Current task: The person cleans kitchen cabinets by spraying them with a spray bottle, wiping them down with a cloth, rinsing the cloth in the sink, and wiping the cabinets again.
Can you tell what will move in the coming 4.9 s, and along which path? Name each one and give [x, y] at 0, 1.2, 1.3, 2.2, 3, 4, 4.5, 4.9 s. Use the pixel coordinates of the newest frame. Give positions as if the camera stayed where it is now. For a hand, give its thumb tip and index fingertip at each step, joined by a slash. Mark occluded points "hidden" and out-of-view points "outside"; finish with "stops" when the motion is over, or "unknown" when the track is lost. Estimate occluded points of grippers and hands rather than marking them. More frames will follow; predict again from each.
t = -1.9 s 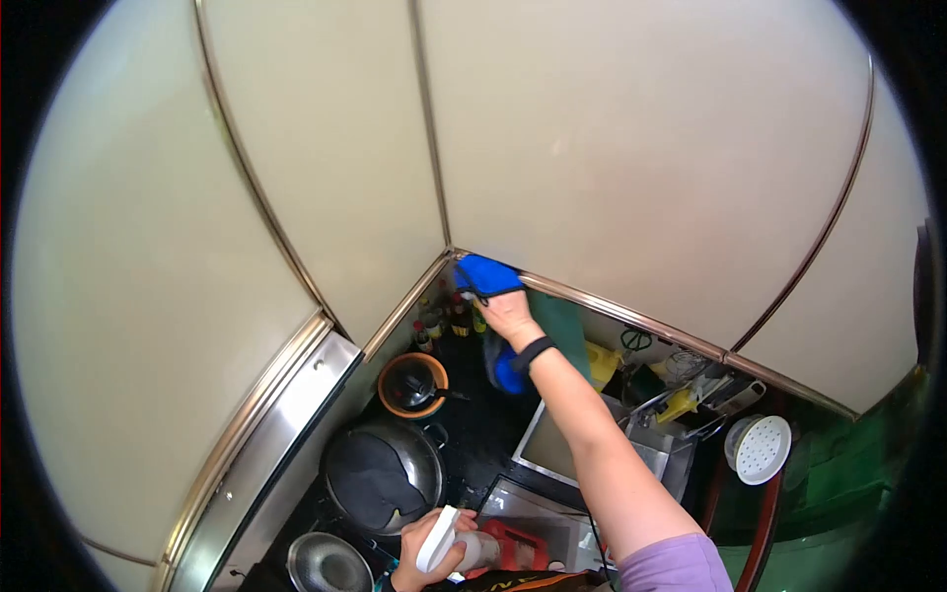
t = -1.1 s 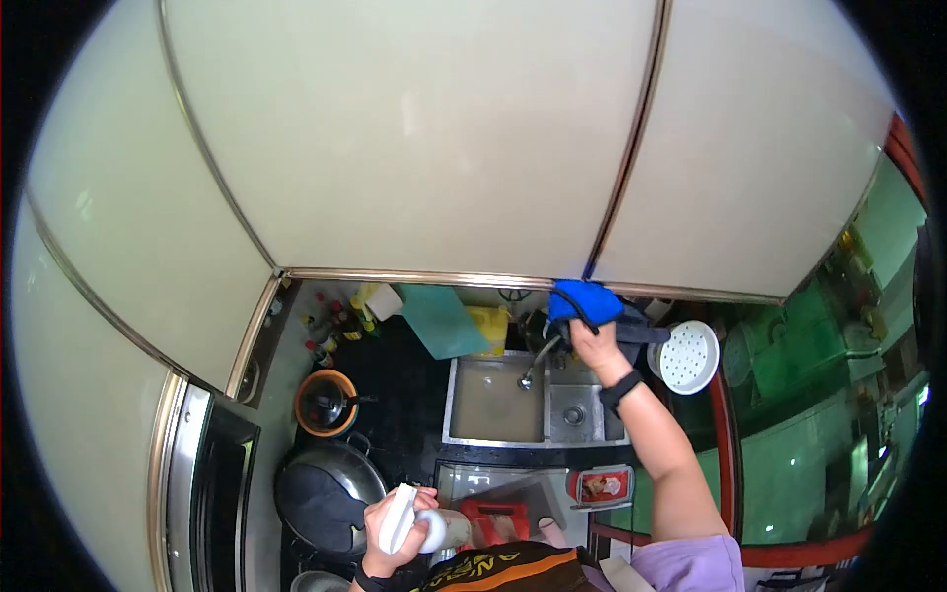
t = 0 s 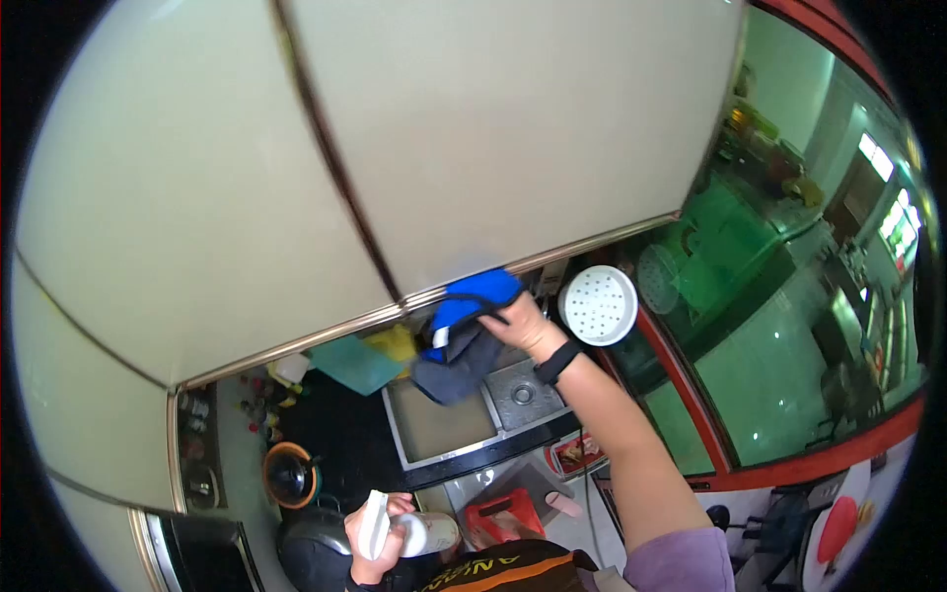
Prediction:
blue and gray cloth: [466, 323] [499, 300] [495, 320] [410, 348] [261, 380] [333, 472] [310, 523] [305, 532]
white spray bottle: [411, 533] [429, 549] [426, 553] [355, 587] outside hidden hidden hidden
left hand: [399, 524]/[400, 510] [419, 539]/[422, 525] [415, 542]/[417, 528] [345, 577]/[340, 567] outside unknown
right hand: [476, 311]/[465, 285] [510, 303]/[501, 288] [511, 304]/[507, 285] [424, 323]/[421, 310] [270, 388]/[248, 377] [335, 474]/[322, 476] [318, 529]/[315, 531] [321, 534]/[318, 537]

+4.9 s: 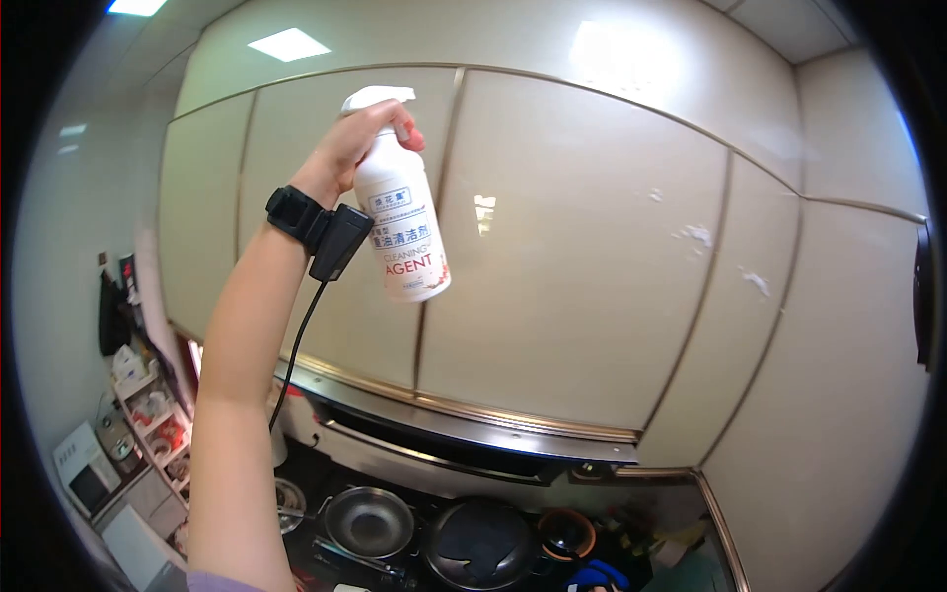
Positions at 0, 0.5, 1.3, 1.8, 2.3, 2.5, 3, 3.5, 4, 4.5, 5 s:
blue and gray cloth: [596, 577] [539, 520] [526, 303] [656, 222] [581, 263] [672, 221] [703, 438] [769, 304] [709, 439] [660, 493] [646, 536]
white spray bottle: [397, 204] [235, 248] [216, 413] [252, 414] [331, 405] [340, 390] [362, 397] [391, 357] [354, 429] [400, 440] [586, 526]
left hand: [403, 115]/[406, 128] [231, 188]/[234, 193] [197, 372]/[210, 373] [254, 408]/[267, 407] [332, 394]/[342, 390] [341, 402]/[345, 397] [354, 391]/[357, 390] [398, 386]/[399, 383] [350, 410]/[350, 407] [386, 416]/[392, 411] [609, 509]/[611, 508]
right hand: [591, 588]/[589, 586] [562, 494]/[563, 480] [481, 286]/[479, 252] [685, 165]/[710, 149] [604, 200]/[613, 175] [710, 154]/[734, 142] [702, 408]/[717, 400] [795, 246]/[782, 231] [721, 403]/[730, 395] [677, 467]/[688, 462] [668, 513]/[674, 500]

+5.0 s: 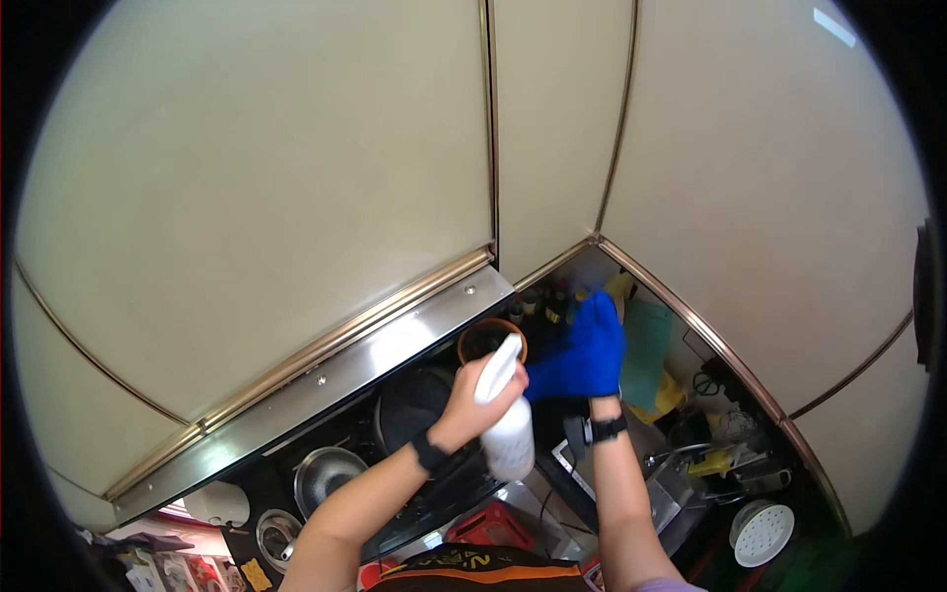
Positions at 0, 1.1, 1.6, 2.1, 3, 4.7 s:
blue and gray cloth: [586, 355] [527, 330] [559, 303] [571, 297] [557, 289] hidden
white spray bottle: [506, 422] [454, 475] [411, 515] [388, 528] [366, 554] hidden
left hand: [519, 380]/[521, 376] [460, 451]/[465, 444] [409, 494]/[413, 486] [380, 511]/[383, 502] [356, 535]/[355, 528] unknown
right hand: [595, 316]/[592, 293] [533, 297]/[532, 288] [543, 275]/[540, 251] [577, 247]/[578, 231] [562, 257]/[566, 264] unknown

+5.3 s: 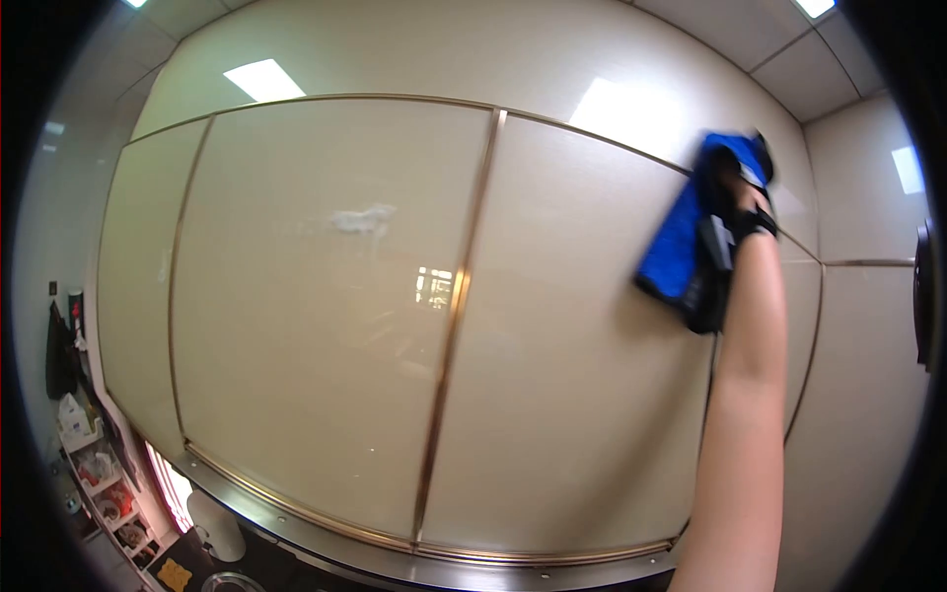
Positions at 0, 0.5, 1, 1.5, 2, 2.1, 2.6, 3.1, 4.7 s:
blue and gray cloth: hidden hidden hidden [578, 286] [555, 511] [600, 532] [536, 556] [343, 521] hidden

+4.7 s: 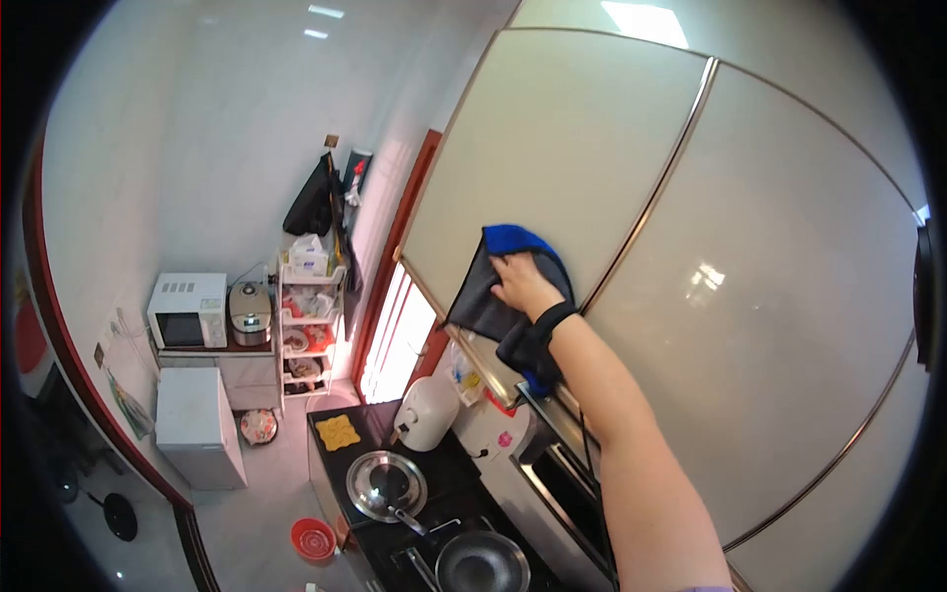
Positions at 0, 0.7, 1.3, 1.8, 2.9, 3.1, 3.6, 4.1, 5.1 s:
blue and gray cloth: hidden [881, 240] [855, 475] [853, 468] hidden hidden [778, 571] hidden hidden
white spray bottle: hidden [367, 578] [654, 542] [744, 466] [739, 468] [746, 479] [720, 496] outside outside

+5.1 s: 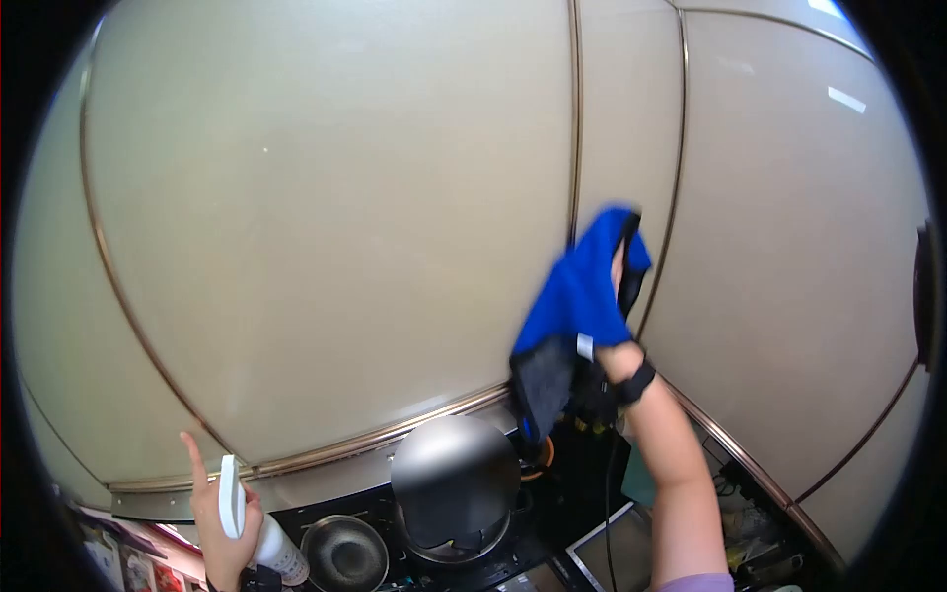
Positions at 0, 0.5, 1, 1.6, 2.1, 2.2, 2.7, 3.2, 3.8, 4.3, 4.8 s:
blue and gray cloth: [577, 318] [603, 229] [582, 93] [648, 273] [568, 407] [566, 413] [624, 370] [572, 409] [594, 406] [639, 469] [770, 375]
white spray bottle: [260, 536] [263, 530] [231, 493] [286, 532] [276, 544] [276, 542] [269, 541] [275, 539] [266, 544] [273, 541] [236, 498]
left hand: [246, 500]/[241, 478] [245, 504]/[192, 431] [243, 510]/[189, 436] [269, 503]/[207, 436] [256, 509]/[191, 436] [254, 508]/[191, 435] [250, 509]/[195, 435] [255, 512]/[200, 439] [246, 514]/[197, 441] [258, 517]/[203, 450] [257, 510]/[199, 446]
right hand: [563, 252]/[602, 209] [603, 202]/[627, 169] [563, 13]/outside [661, 249]/[666, 237] [561, 387]/[559, 382] [550, 390]/[548, 386] [623, 350]/[618, 343] [574, 383]/[566, 387] [588, 386]/[587, 391] [651, 448]/[646, 439] [726, 344]/[734, 309]

